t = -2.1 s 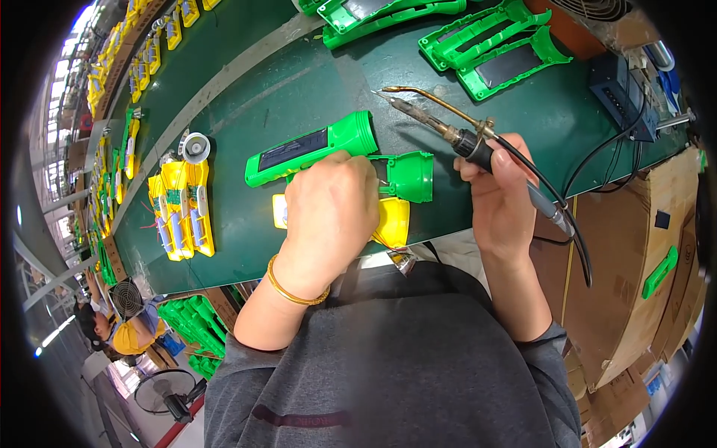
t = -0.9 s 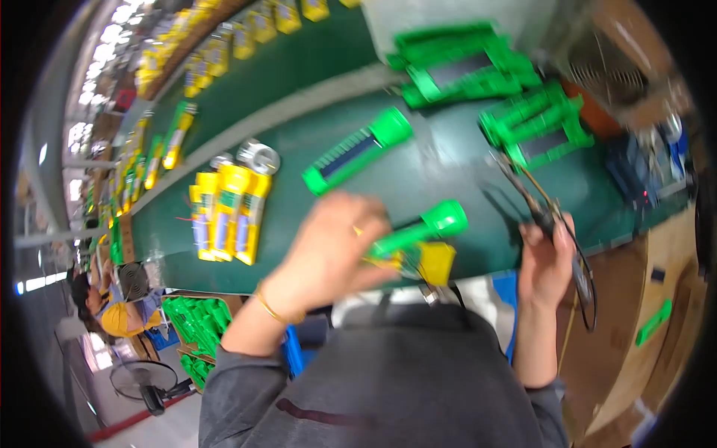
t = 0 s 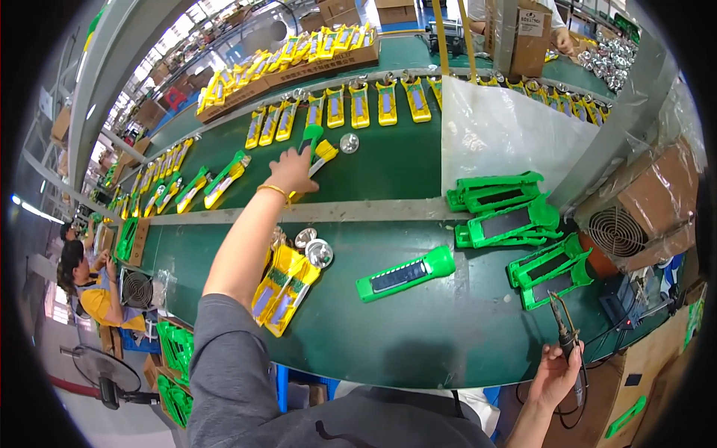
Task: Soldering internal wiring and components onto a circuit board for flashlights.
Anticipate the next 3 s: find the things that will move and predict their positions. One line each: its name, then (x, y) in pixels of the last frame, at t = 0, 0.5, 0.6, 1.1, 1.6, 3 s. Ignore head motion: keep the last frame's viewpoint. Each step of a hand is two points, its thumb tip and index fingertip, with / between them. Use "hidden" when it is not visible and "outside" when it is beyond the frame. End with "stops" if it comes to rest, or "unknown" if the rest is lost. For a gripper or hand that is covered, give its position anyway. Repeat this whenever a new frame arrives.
soldering iron with solder feed tube: (567, 342) (577, 339) (577, 337) (574, 345) (555, 364) (477, 332)
green flashlight shell with solar panel: (306, 148) (291, 162) stops
yellow flashlight body with battery and circuit board: (310, 170) (291, 181) stops
yellow flashlight body with battery and circuit board: (387, 103) (387, 103) (372, 91) (369, 143) (332, 305) (432, 351)
yellow flashlight body with battery and circuit board: (360, 105) (360, 105) (348, 96) (342, 130) (301, 294) (304, 297)
left hand: (315, 177)/(308, 141) (386, 112)/(355, 105) (380, 113)/(356, 107) (367, 173)/(347, 155) (328, 327)/(310, 308) (441, 365)/(450, 357)
right hand: (580, 349)/(578, 336) (585, 346)/(585, 338) (586, 345)/(586, 337) (583, 357)/(579, 344) (567, 374)/(562, 360) (494, 337)/(485, 335)

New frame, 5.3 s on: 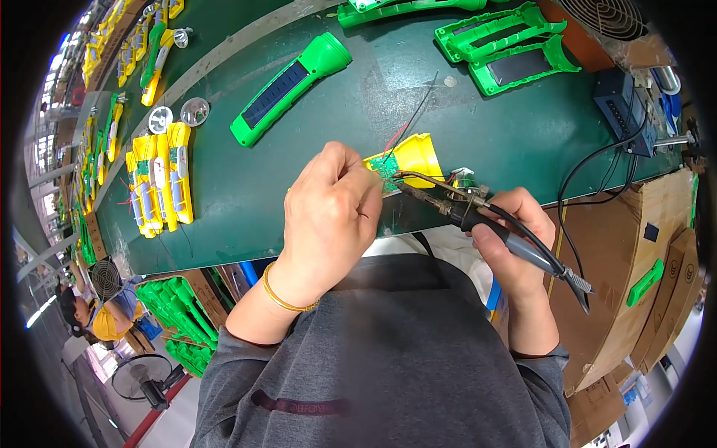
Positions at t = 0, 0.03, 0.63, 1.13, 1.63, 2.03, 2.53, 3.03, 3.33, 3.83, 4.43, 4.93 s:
soldering iron with solder feed tube: (468, 216) (468, 216) (490, 197) (503, 193) (501, 203) (498, 200) (475, 200) (471, 201) (496, 197) (541, 165) (577, 151) (436, 85)
green flashlight shell with solar panel: (289, 88) (289, 88) (289, 88) (289, 88) (289, 88) (289, 88) (289, 88) (289, 88) (289, 88) (289, 88) (363, 126) (352, 130)
yellow flashlight body with battery and circuit board: (375, 171) (375, 171) (375, 174) (376, 174) (375, 172) (377, 172) (373, 173) (373, 173) (372, 171) (332, 212) stops
left hand: (366, 189)/(369, 183) (366, 189)/(369, 183) (366, 188)/(364, 190) (380, 218)/(375, 211) (373, 196)/(378, 190) (375, 187)/(376, 186) (372, 185)/(372, 186) (372, 188)/(370, 187) (371, 186)/(369, 185) (298, 135)/(283, 108) (365, 112)/(376, 91) (331, 160)/(326, 157)
right hand: (472, 230)/(488, 219) (472, 230)/(487, 219) (503, 215)/(508, 200) (526, 208)/(519, 192) (516, 218)/(519, 201) (510, 215)/(518, 198) (491, 214)/(501, 196) (483, 211)/(498, 199) (509, 208)/(518, 193) (562, 176)/(548, 165) (597, 166)/(584, 147) (461, 82)/(453, 82)

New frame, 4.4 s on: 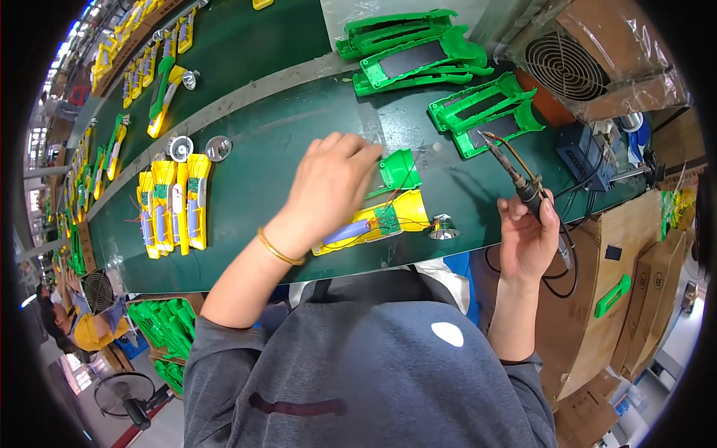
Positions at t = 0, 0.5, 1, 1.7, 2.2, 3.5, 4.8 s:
soldering iron with solder feed tube: (530, 195) (425, 151) (420, 198) (390, 225) (387, 224) (426, 196) (445, 211)
green flashlight shell with solar panel: (367, 179) (359, 183) (359, 215) stops
left hand: (370, 169)/(379, 152) (342, 205)/(339, 203) (312, 222)/(315, 221) (313, 219)/(312, 224) (314, 219)/(311, 223) (363, 237)/(366, 230) (369, 214)/(364, 217)
right hand: (546, 204)/(536, 191) (444, 150)/(437, 149) (437, 195)/(438, 193) (394, 231)/(403, 219) (391, 226)/(400, 218) (446, 195)/(434, 194) (451, 219)/(459, 208)

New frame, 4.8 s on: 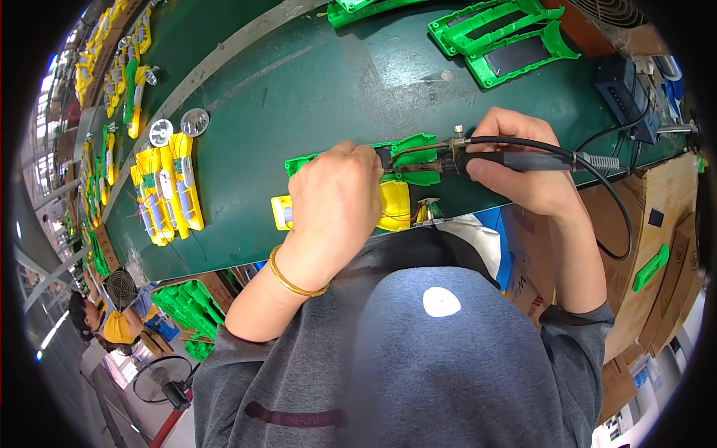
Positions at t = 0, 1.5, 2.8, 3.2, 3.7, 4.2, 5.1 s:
soldering iron with solder feed tube: (465, 161) (461, 151) (543, 160) (543, 153) (554, 143) (577, 157) (582, 147)
green flashlight shell with solar panel: (367, 165) (367, 165) (369, 161) (362, 161) (324, 165) (162, 46) (152, 66)
yellow flashlight body with battery and circuit board: (344, 209) (344, 209) (344, 209) (344, 209) (315, 189) (164, 64) (167, 70)
left hand: (370, 168)/(364, 173) (371, 171)/(368, 170) (367, 171)/(360, 169) (330, 161)/(325, 143) (302, 210)/(293, 175) (184, 50)/(156, 44) outside
right hand: (473, 171)/(483, 157) (467, 158)/(479, 147) (556, 167)/(553, 157) (567, 160)/(551, 148) (573, 143)/(565, 142) (596, 166)/(588, 159) (602, 159)/(591, 140)

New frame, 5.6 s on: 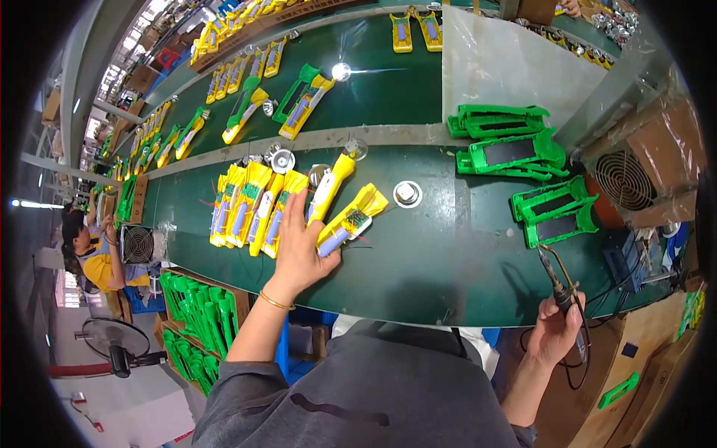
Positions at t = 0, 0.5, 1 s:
soldering iron with solder feed tube: (563, 298) (553, 310) (486, 254)
yellow flashlight body with battery and circuit board: (328, 190) (339, 210) (339, 210)
yellow flashlight body with battery and circuit board: (352, 221) (445, 284) (443, 263)
left hand: (333, 247)/(320, 232) (418, 299)/(418, 269) (402, 296)/(405, 263)
right hand: (576, 306)/(570, 297) (569, 323)/(564, 311) (504, 263)/(496, 256)

